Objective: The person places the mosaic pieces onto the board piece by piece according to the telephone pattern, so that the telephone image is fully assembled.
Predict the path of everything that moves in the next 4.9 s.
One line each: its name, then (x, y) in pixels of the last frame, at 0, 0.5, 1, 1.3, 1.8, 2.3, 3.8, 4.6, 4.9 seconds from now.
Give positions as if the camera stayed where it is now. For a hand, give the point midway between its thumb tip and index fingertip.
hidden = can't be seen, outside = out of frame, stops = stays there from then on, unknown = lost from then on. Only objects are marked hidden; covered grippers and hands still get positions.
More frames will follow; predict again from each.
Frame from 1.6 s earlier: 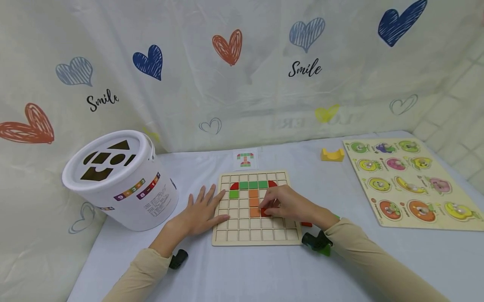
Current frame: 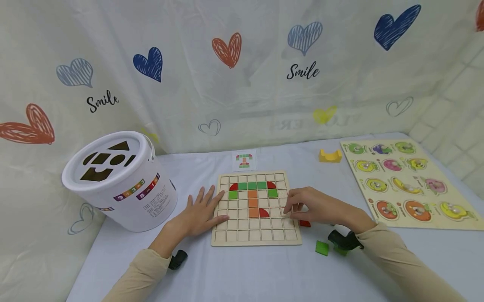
red quarter-circle tile: (305, 224) (304, 221) (307, 220) (306, 218) (289, 214) (255, 214) (244, 214) stops
right hand: (294, 219) (306, 226) (309, 226) (310, 225) (292, 221) (261, 217) (249, 214) stops

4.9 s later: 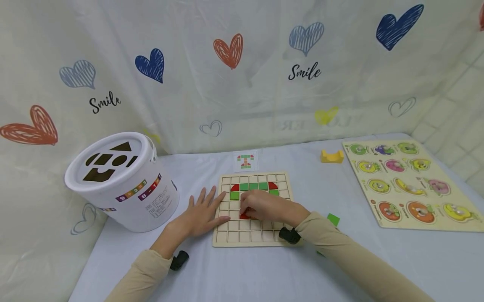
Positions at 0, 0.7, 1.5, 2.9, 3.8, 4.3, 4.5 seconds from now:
green square tile: (334, 220) (334, 220) (332, 219) (326, 216) (255, 227) (245, 224) (245, 224)
right hand: (250, 217) (302, 219) (336, 225) (331, 219) (260, 227) (249, 223) (248, 223)

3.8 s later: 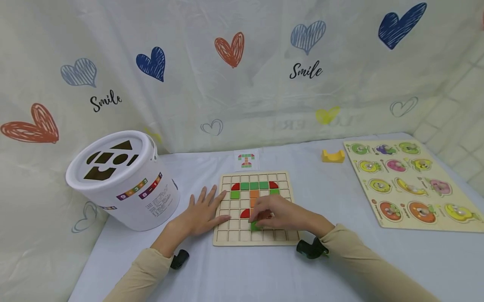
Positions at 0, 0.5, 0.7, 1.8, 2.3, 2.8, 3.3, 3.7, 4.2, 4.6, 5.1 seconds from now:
green square tile: (256, 226) (246, 223) stops
green square tile: (324, 249) (324, 249) (324, 249) (324, 249) (324, 249) (324, 249) (323, 248) (321, 243) (322, 243) (321, 243) (308, 236)
right hand: (260, 226) (249, 222) (249, 222) (250, 225) (254, 227) (290, 229) (323, 252) (322, 248) (323, 247) (324, 247) (314, 239)

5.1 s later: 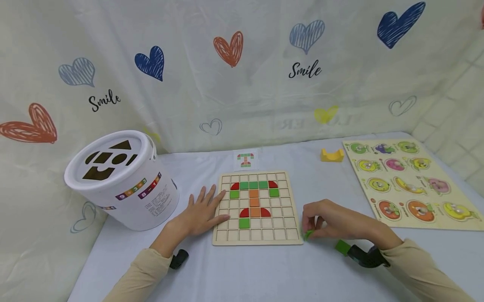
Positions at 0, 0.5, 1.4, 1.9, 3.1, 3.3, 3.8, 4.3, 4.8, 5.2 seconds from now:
green square tile: (308, 235) (275, 226) (256, 223) stops
green square tile: (343, 247) (343, 247) (343, 247) (343, 247) (343, 247) (343, 247) (343, 247) (342, 245) (341, 243) (331, 241)
right hand: (313, 238) (281, 230) (260, 223) (259, 223) (262, 225) (265, 226) (308, 234) (343, 248) (344, 247) (335, 243)

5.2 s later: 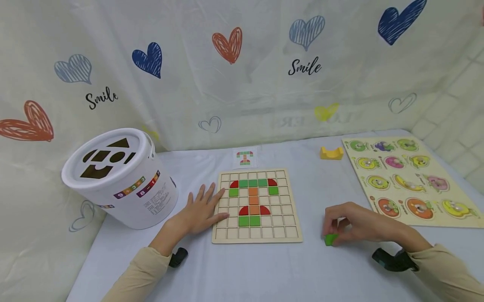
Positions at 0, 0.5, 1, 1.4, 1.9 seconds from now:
green square tile: (330, 239) (294, 222) (271, 217) (267, 220) hidden
right hand: (335, 241) (300, 224) (277, 217) (272, 220) unknown

